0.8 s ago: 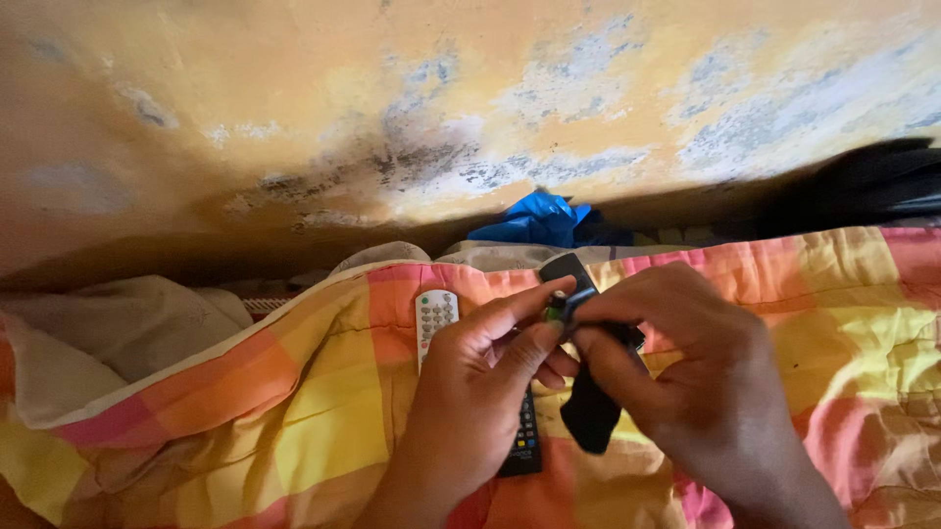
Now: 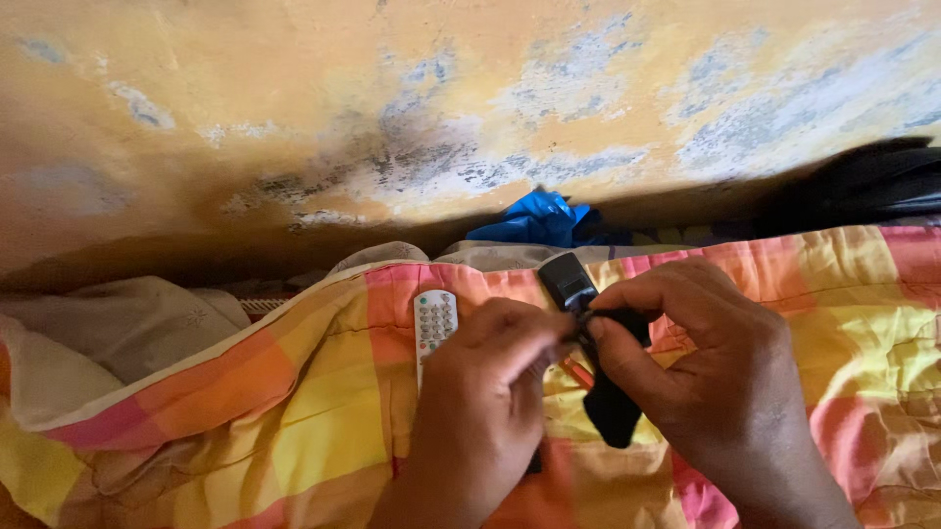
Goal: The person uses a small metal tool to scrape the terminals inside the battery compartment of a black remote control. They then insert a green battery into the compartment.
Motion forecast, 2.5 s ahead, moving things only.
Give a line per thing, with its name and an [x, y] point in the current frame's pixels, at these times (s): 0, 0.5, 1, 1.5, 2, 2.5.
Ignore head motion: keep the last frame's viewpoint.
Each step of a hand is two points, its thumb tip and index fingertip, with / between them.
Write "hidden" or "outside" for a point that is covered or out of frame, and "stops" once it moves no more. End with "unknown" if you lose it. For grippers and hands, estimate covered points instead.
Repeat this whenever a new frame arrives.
green and black battery: [558, 312] [560, 313] [537, 307] [556, 320] [544, 305] [511, 301]
small black cloth: [612, 385] [582, 358] [566, 370] [582, 368] [565, 373] [561, 337]
left hand: [543, 349]/[568, 323] [557, 334]/[562, 298] [532, 315]/[547, 282] [547, 333]/[562, 296] [530, 337]/[547, 289] [517, 303]/[542, 288]
right hand: [603, 326]/[611, 304] [599, 305]/[597, 288] [570, 328]/[573, 301] [589, 318]/[593, 291] [571, 319]/[582, 296] [561, 350]/[564, 321]

